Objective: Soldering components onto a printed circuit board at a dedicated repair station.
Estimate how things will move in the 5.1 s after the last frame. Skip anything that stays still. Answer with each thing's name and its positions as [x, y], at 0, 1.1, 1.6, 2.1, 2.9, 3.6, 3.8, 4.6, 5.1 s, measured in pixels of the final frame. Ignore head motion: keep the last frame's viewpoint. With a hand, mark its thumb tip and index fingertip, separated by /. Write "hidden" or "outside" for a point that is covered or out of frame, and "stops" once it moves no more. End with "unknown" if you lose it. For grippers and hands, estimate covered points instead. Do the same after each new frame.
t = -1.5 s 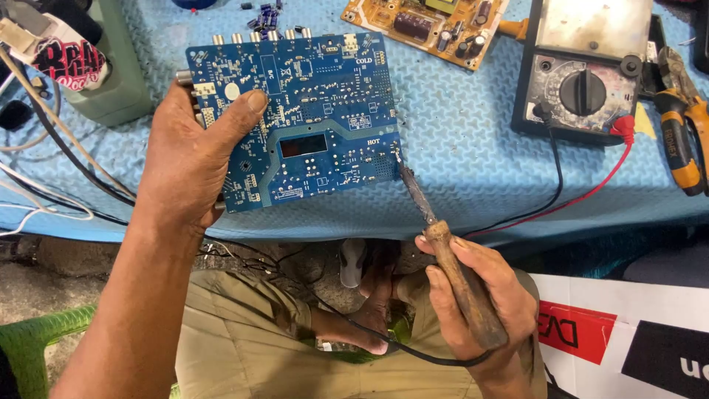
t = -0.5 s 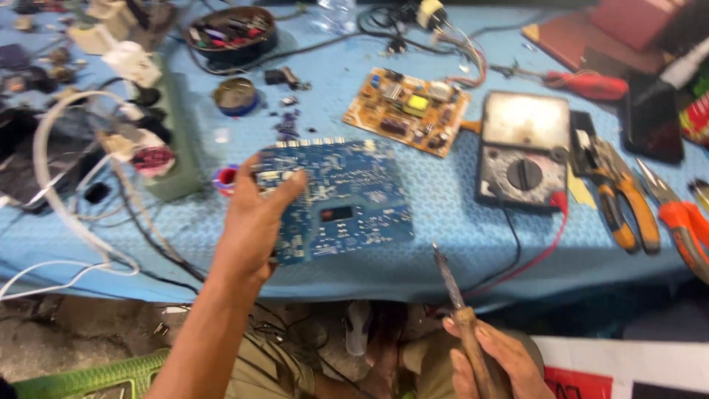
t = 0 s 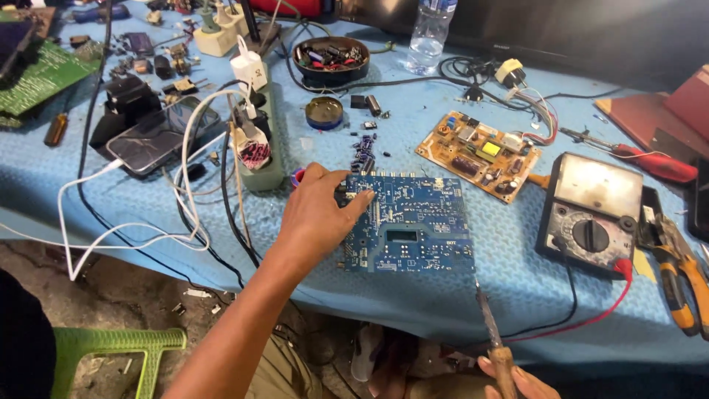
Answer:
wooden-handled soldering iron: [503, 364] [508, 385] [525, 363] [530, 338] [532, 329] [518, 317] [519, 315] stops
red and blue solder wire spool: [298, 177] [309, 174] [389, 235] hidden hidden hidden hidden hidden hidden
left hand: [370, 193]/[346, 170] [317, 176]/[317, 148] [418, 231]/[419, 225] [445, 240]/[440, 235] [456, 242]/[446, 243] [450, 243]/[442, 245] stops
right hand: [502, 391]/[509, 364] outside/[495, 377] [510, 388]/[537, 368] [516, 363]/[545, 342] [523, 348]/[541, 328] [511, 335]/[526, 312] [512, 332]/[527, 311] stops

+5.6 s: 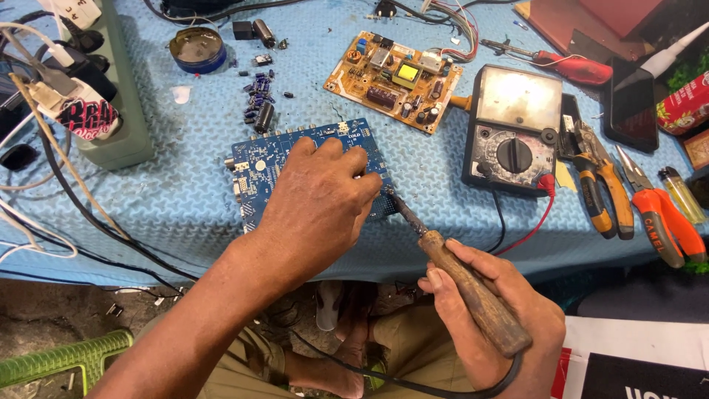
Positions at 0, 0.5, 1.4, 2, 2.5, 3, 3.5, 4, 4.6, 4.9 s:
blue circuit board: [314, 176] [314, 176] [314, 176] [314, 176] [315, 181] [317, 175] [317, 175] [318, 179] [319, 167] [314, 160]
wooden-handled soldering iron: [441, 254] [439, 253] [430, 259] [436, 258] [436, 266] [432, 275] [428, 277] [430, 281] [431, 275] [426, 265]
red and blue solder wire spool: hidden [251, 133] [185, 141] [184, 134] stops
left hand: [365, 193]/[355, 202] [280, 126]/[273, 109] [209, 132]/[202, 121] [245, 180]/[227, 157] [254, 166]/[230, 139] [247, 150]/[225, 123] [260, 130]/[234, 99] [263, 128]/[258, 106] [266, 124]/[257, 91] [261, 117]/[253, 86]
right hand: [438, 278]/[450, 249] [435, 281]/[446, 249] [427, 282]/[439, 254] [433, 279]/[445, 252] [433, 291]/[447, 262] [426, 300]/[443, 273] [423, 307]/[440, 280] [424, 308]/[442, 282] [425, 302]/[444, 277] [420, 292]/[438, 265]

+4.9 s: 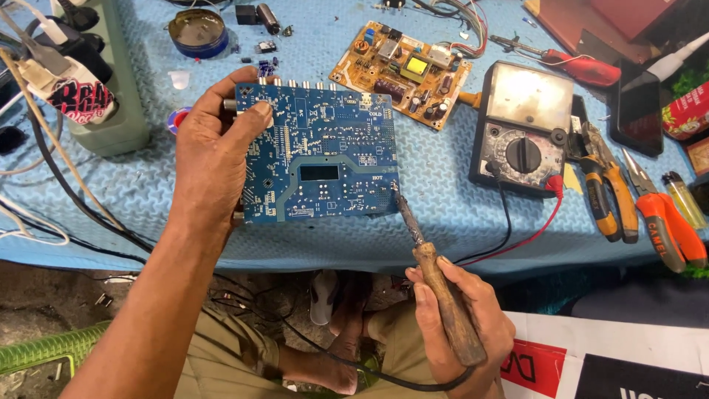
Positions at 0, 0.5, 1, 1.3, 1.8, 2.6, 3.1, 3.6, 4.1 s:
left hand: [264, 106]/[256, 73] [258, 104]/[250, 71] [260, 105]/[248, 69] [260, 107]/[249, 70] [268, 113]/[247, 68] [271, 116]/[249, 70] stops

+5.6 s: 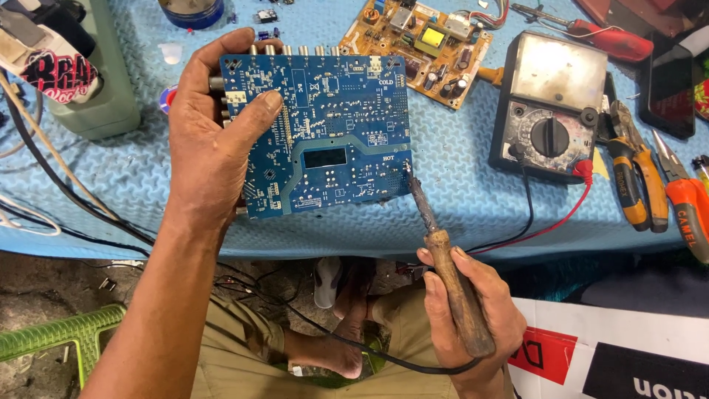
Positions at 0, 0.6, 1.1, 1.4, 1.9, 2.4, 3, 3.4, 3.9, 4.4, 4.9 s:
right hand: [432, 281]/[455, 257] [433, 280]/[455, 261] [434, 281]/[456, 259] [433, 277]/[451, 260] [424, 285]/[446, 271] [430, 283]/[448, 268] [427, 280]/[447, 264] [417, 278]/[439, 262] [427, 286]/[448, 268] stops

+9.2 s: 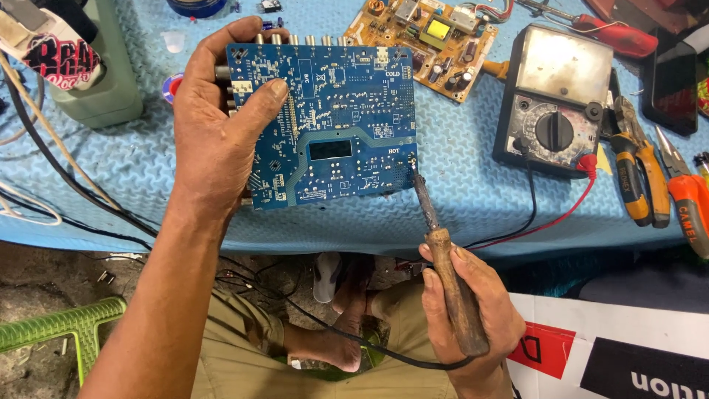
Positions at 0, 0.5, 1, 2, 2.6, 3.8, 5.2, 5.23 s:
wooden-handled soldering iron: [443, 250] [441, 251] [446, 250] [440, 251] [437, 253] [437, 252] [509, 191] [508, 190]
right hand: [433, 278]/[453, 261] [429, 278]/[451, 261] [433, 276]/[455, 258] [425, 277]/[446, 262] [424, 277]/[446, 263] [424, 278]/[444, 262] [505, 183]/[504, 184] [505, 178]/[503, 177]

